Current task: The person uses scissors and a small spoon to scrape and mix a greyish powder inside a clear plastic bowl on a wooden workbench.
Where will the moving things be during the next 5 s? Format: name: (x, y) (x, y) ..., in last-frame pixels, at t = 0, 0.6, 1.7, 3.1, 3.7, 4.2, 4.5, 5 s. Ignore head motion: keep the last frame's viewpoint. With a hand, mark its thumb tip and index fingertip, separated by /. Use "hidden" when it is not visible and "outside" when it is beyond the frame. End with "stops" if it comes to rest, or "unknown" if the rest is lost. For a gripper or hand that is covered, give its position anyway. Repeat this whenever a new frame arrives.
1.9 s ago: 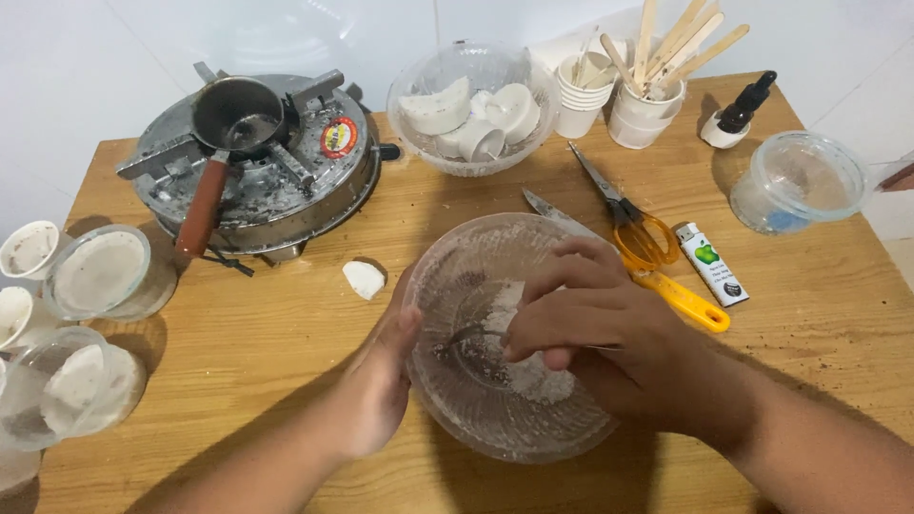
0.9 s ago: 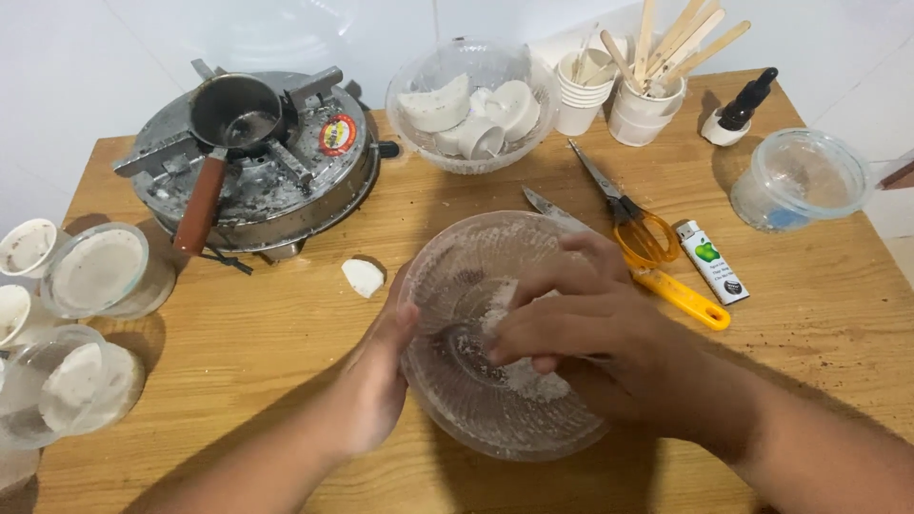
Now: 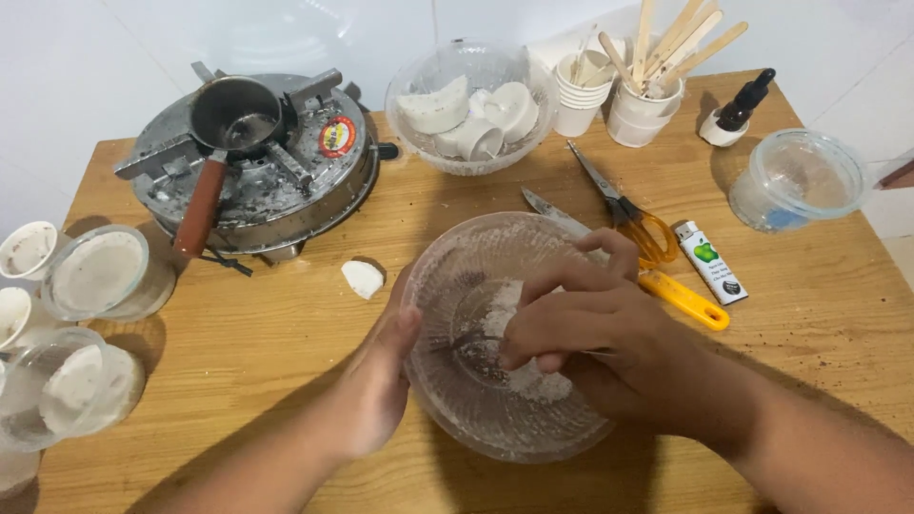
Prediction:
clear ribbed plastic bowl with greyish powder: (516, 337) (516, 336) (515, 335) (516, 339) (516, 335) (522, 337) (519, 339) (526, 353)
small metal spoon: (536, 347) (541, 350) (541, 351) (537, 355) (537, 341) (552, 342) (570, 304) (548, 317)
left hand: (414, 302)/(485, 247) (409, 302)/(466, 246) (413, 301)/(490, 251) (411, 302)/(477, 251) (413, 305)/(475, 250) (423, 313)/(462, 245) (443, 364)/(456, 240) (427, 318)/(468, 267)
right hand: (530, 353)/(515, 371) (533, 356)/(509, 369) (538, 361)/(505, 368) (513, 362)/(504, 374) (511, 346)/(492, 347) (537, 352)/(517, 365) (550, 315)/(536, 312) (543, 323)/(528, 303)

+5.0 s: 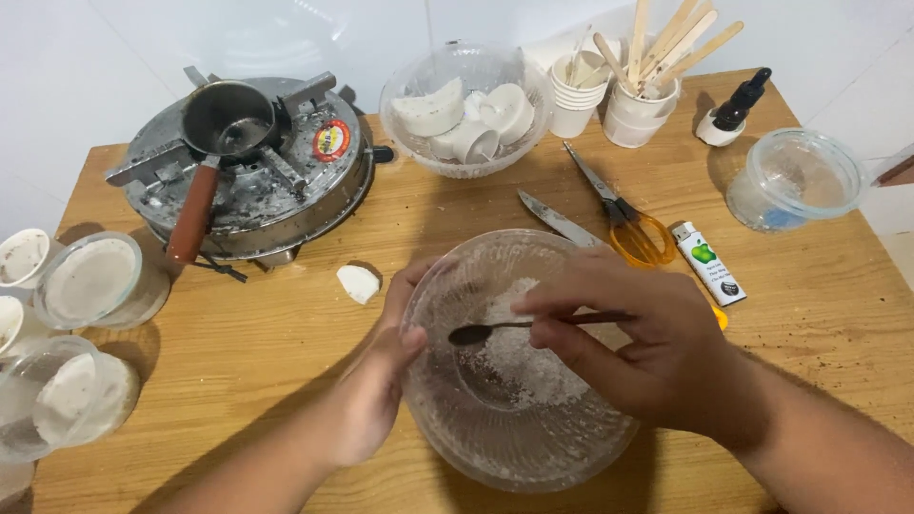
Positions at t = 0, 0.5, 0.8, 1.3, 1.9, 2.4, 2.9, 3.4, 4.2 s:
small metal spoon: (543, 323) (530, 318) (525, 312) (534, 311) (536, 323) (527, 326) (528, 319) (531, 336) (519, 336)
left hand: (421, 325)/(463, 272) (421, 307)/(472, 257) (419, 310)/(470, 251) (420, 307)/(481, 256) (416, 311)/(470, 251) (415, 305)/(472, 253) (411, 306)/(483, 268) (416, 307)/(477, 258) (414, 312)/(467, 251)
right hand: (538, 328)/(522, 308) (546, 322)/(511, 324) (542, 331)/(505, 319) (555, 321)/(515, 316) (544, 331)/(518, 332) (535, 345)/(497, 333) (547, 335)/(504, 323) (531, 343)/(501, 342) (534, 348)/(487, 338)

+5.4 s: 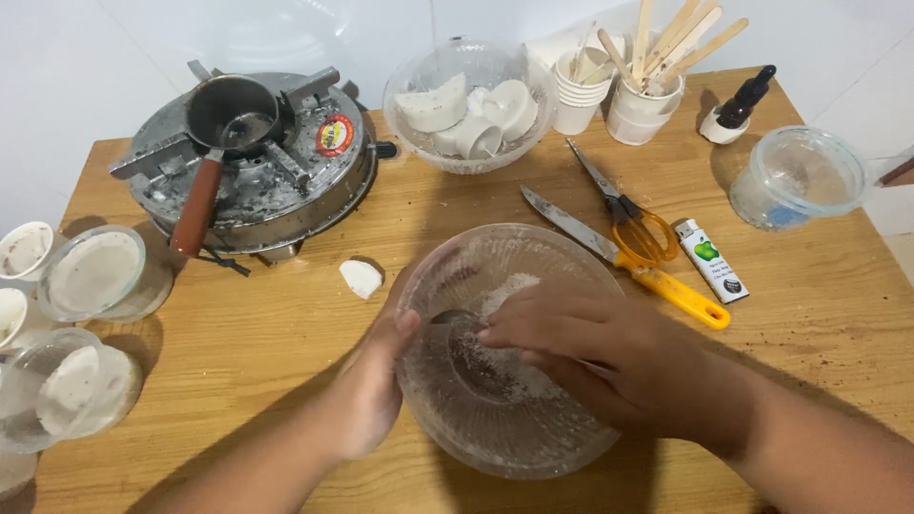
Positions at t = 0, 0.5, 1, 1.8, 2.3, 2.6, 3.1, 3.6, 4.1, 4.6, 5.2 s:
clear ribbed plastic bowl with greyish powder: (513, 350) (517, 352) (528, 364) (528, 353) stops
small metal spoon: (523, 340) (535, 335) (550, 323) (536, 313) (532, 327) (534, 316) (540, 318) (530, 327) (529, 317) (540, 334) (539, 334)
left hand: (417, 300)/(477, 250) (419, 303)/(477, 248) (434, 374)/(454, 284) (446, 348)/(475, 255) (422, 312)/(469, 252) (420, 308)/(491, 252) (416, 301)/(474, 243) (411, 298)/(471, 251) (421, 306)/(481, 247) (419, 302)/(482, 246) (412, 306)/(481, 248)
right hand: (531, 360)/(485, 343) (542, 350)/(499, 341) (557, 329)/(509, 308) (550, 325)/(516, 313) (548, 348)/(498, 330) (560, 336)/(505, 312) (548, 327)/(511, 322) (538, 343)/(496, 331) (555, 334)/(503, 316) (541, 345)/(504, 344) (537, 346)/(504, 340)

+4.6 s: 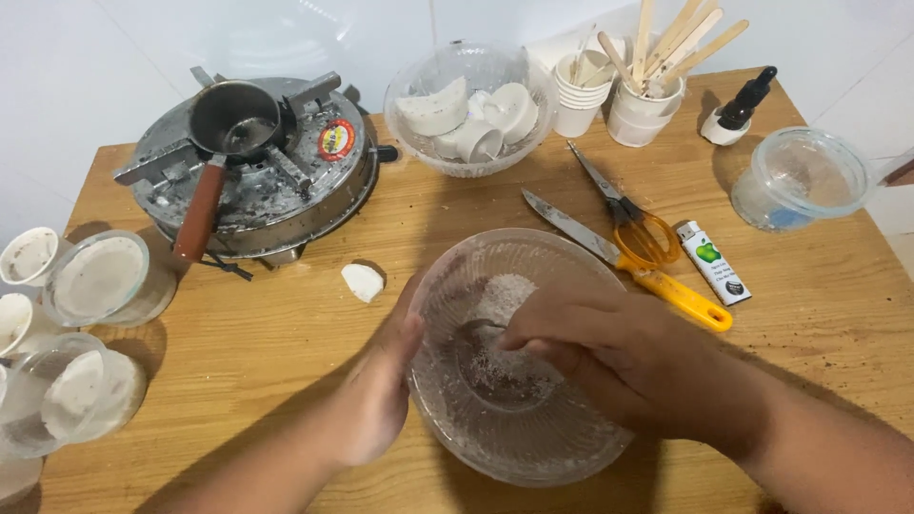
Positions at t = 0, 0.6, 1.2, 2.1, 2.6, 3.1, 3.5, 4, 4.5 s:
small metal spoon: (540, 337) (539, 336) (537, 337) (542, 326) (535, 332) (532, 322) (545, 334) (563, 302) (535, 312)
left hand: (418, 305)/(481, 248) (411, 310)/(480, 251) (414, 313)/(487, 247) (427, 318)/(486, 251) (424, 308)/(486, 269) (424, 321)/(470, 251) (421, 320)/(468, 250) (456, 375)/(442, 241) (423, 308)/(484, 272)
right hand: (540, 347)/(504, 347) (537, 349)/(504, 342) (536, 347)/(505, 344) (537, 336)/(507, 330) (533, 340)/(493, 327) (537, 335)/(493, 308) (528, 340)/(504, 348) (578, 296)/(530, 281) (549, 319)/(514, 320)

